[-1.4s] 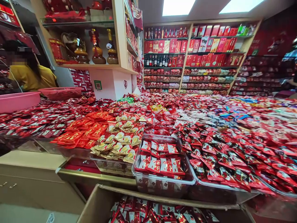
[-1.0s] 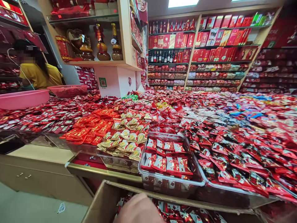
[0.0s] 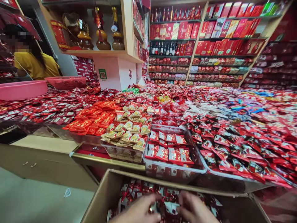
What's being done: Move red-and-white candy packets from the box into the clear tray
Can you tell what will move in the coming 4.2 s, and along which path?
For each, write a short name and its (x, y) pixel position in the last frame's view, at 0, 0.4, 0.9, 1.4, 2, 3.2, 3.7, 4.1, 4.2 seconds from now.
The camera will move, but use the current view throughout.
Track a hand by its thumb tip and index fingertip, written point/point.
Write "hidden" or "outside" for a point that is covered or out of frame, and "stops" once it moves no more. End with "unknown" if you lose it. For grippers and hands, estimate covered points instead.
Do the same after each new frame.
red-and-white candy packet: hidden (175, 211) (171, 211) (182, 156) (153, 151) (151, 148) (153, 150) stops
left hand: (163, 219)/(164, 193) (172, 205)/(174, 200) (170, 210)/(171, 205) outside/(159, 220) outside/(153, 217) unknown
right hand: (177, 210)/(182, 210) (183, 202)/(183, 198) (178, 214)/(176, 209) (187, 157)/(183, 147) (157, 150)/(155, 147) (150, 154)/(154, 149) (163, 208)/(161, 213) unknown

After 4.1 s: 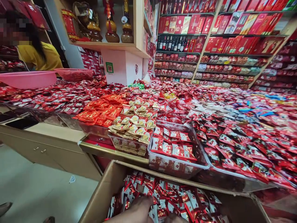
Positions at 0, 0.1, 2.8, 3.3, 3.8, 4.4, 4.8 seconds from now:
red-and-white candy packet: hidden outside (167, 147) (169, 147) stops
red-and-white candy packet: hidden hidden hidden hidden hidden (169, 199) (163, 205)

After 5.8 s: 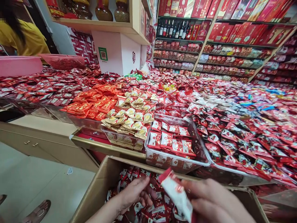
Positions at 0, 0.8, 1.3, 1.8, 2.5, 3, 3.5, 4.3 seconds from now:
red-and-white candy packet: (176, 193) (184, 144) (185, 144) (189, 144) stops
red-and-white candy packet: hidden hidden hidden hidden (175, 195) (168, 202) (181, 187) (172, 140)
left hand: (151, 182)/(155, 186) (142, 213)/(147, 207) (140, 199)/(147, 188) (144, 200)/(148, 200) (171, 203)/(165, 199) (163, 199)/(162, 198) (151, 186)/(150, 191) (140, 202)/(143, 197)
right hand: (192, 205)/(187, 201) (192, 144)/(190, 149) (193, 147)/(196, 148) (176, 222)/(170, 209) (178, 189)/(175, 203) (173, 205)/(171, 193) (195, 183)/(190, 178) (169, 148)/(175, 147)

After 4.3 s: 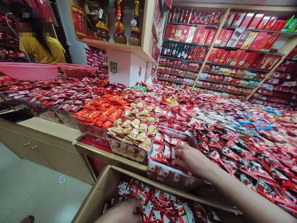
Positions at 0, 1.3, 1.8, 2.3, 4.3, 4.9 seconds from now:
red-and-white candy packet: hidden hidden (164, 221) (163, 216) (159, 148) (169, 152)

